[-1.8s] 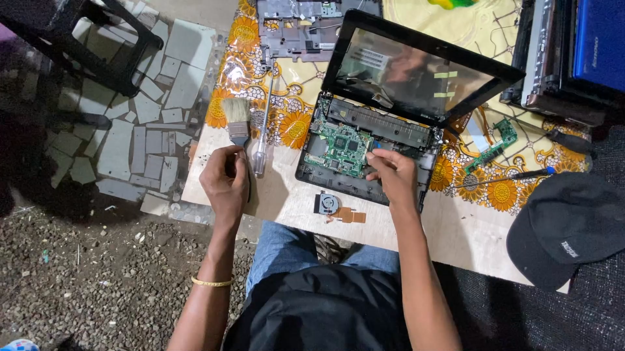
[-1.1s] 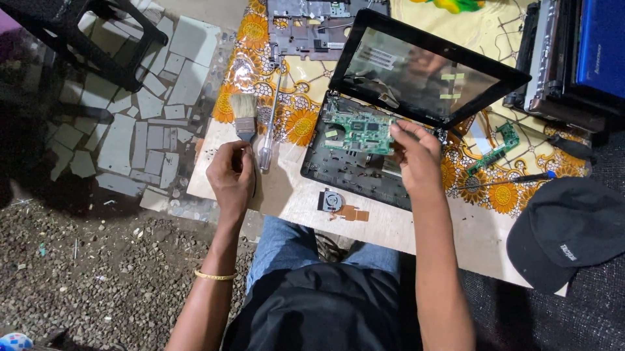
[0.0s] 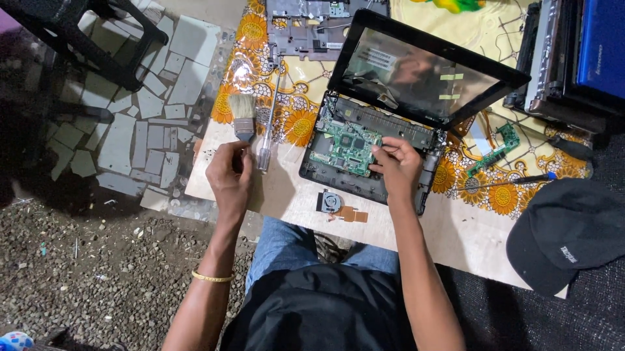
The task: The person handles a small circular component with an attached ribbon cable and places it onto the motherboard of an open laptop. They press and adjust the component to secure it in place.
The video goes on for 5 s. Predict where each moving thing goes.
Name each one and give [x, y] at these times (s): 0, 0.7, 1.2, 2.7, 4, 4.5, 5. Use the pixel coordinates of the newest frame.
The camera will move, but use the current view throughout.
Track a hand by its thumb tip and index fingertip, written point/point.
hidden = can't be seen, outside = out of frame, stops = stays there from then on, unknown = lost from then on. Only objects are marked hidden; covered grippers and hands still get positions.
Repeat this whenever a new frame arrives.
left hand: [247, 154]/[247, 146] [314, 159]/[312, 140] [354, 171]/[353, 145] [249, 229]/[253, 238] [327, 222]/[325, 195] [328, 226]/[330, 198] [330, 232]/[337, 208]
right hand: [372, 146]/[382, 140] [370, 151]/[379, 142] [370, 151]/[379, 142] [399, 168]/[401, 158] [444, 170]/[439, 167] [355, 228]/[355, 205] [354, 226]/[357, 214]

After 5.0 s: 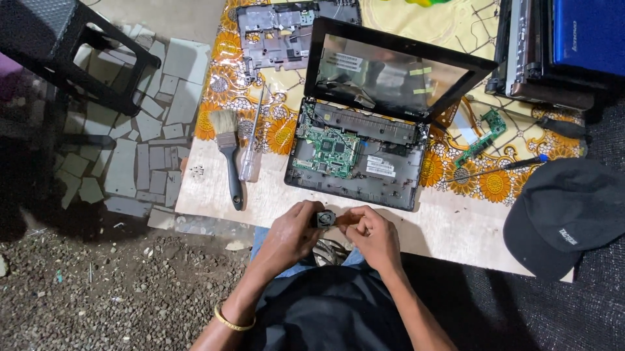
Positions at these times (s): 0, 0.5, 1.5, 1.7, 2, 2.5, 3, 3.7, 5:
small round cooling fan with copper heatsink: [330, 218] [339, 215] [332, 217] [328, 214] [328, 171] [323, 152] [323, 183] [328, 176] [321, 164]
left hand: [320, 236]/[325, 211] [324, 223]/[317, 206] [309, 223]/[309, 207] [303, 218]/[302, 204] [284, 198]/[285, 189] [285, 199]/[288, 192] [322, 182]/[310, 158] [301, 187]/[300, 179] [286, 193]/[289, 188]
right hand: [345, 227]/[347, 215] [381, 213]/[367, 197] [354, 220]/[352, 212] [352, 217]/[353, 209] [350, 173]/[353, 168] [347, 154]/[352, 149] [326, 147]/[321, 140] [356, 172]/[357, 167] [355, 174]/[351, 161]

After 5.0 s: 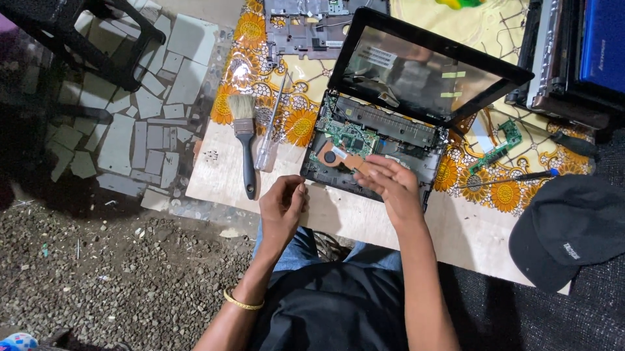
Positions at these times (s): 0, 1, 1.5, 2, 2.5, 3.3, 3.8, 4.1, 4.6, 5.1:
small round cooling fan with copper heatsink: [342, 160] [342, 152] [337, 141] stops
left hand: [302, 187]/[305, 182] [320, 159]/[321, 144] [320, 164]/[325, 145] [303, 158]/[305, 145] [299, 159]/[304, 146] [311, 164]/[317, 150] [305, 160]/[309, 142] [317, 161]/[323, 142] [310, 160]/[312, 140] [316, 163]/[323, 146]
right hand: [372, 173]/[368, 160] [367, 159]/[372, 152] [361, 150]/[365, 144] [366, 144]/[365, 138] [364, 141]/[363, 136] [365, 145]/[365, 141] [362, 145]/[362, 140] [362, 145]/[360, 140] [363, 145]/[362, 139] [358, 142]/[360, 140]

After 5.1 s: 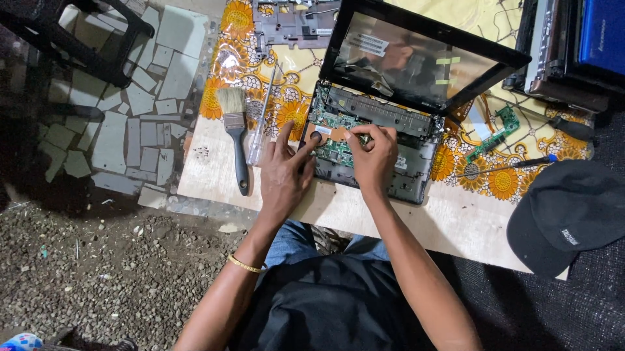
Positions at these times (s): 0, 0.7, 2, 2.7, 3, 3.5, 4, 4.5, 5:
left hand: [310, 157]/[317, 139] [312, 157]/[318, 138] [310, 158]/[317, 138] [309, 158]/[315, 140] [309, 159]/[315, 140] [309, 159]/[313, 141] [310, 159]/[314, 141] [309, 158]/[313, 141] [309, 157]/[303, 132]
right hand: [353, 134]/[355, 132] [347, 139]/[353, 130] [325, 121]/[326, 118] [335, 124]/[331, 123] [332, 123]/[328, 122] [333, 125]/[326, 122] [329, 125]/[327, 122] [331, 131]/[325, 128] [319, 142]/[324, 122]

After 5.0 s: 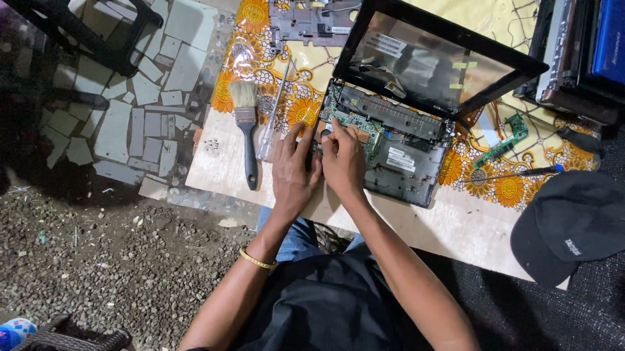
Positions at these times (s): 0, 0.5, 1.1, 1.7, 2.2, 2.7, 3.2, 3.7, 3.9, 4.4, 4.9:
left hand: [318, 154]/[314, 128] [317, 153]/[317, 122] [323, 149]/[332, 124] [322, 147]/[331, 120] [321, 145]/[332, 121] [319, 148]/[326, 124] [324, 149]/[330, 125] [321, 152]/[332, 125] [318, 146]/[326, 124] [320, 147]/[330, 121] [318, 145]/[329, 120]
right hand: [329, 139]/[334, 120] [336, 138]/[336, 119] [342, 136]/[338, 120] [338, 137]/[336, 119] [340, 135]/[336, 119] stops

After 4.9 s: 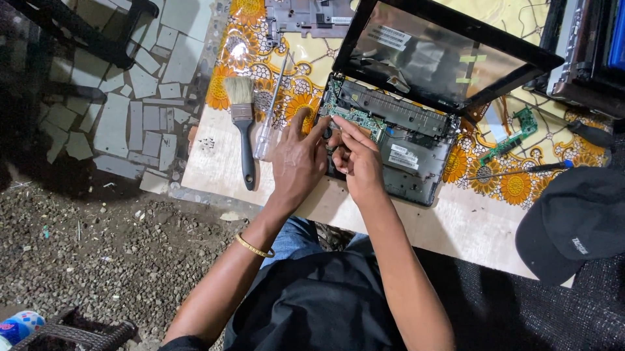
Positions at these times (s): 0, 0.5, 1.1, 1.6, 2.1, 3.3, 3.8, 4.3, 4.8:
left hand: [318, 144]/[329, 117] [318, 141]/[329, 117] [312, 138]/[318, 116] [311, 138]/[317, 117] [314, 137]/[325, 120] [313, 137]/[321, 117] [316, 139]/[328, 128] [314, 142]/[331, 123] [314, 140]/[325, 121]
right hand: [344, 134]/[337, 117] [350, 121]/[348, 115] [342, 118]/[338, 115] [345, 114]/[338, 112] [344, 118]/[341, 113] [341, 119]/[341, 121] [342, 126]/[340, 122] [342, 124]/[340, 120] [341, 118]/[339, 117]

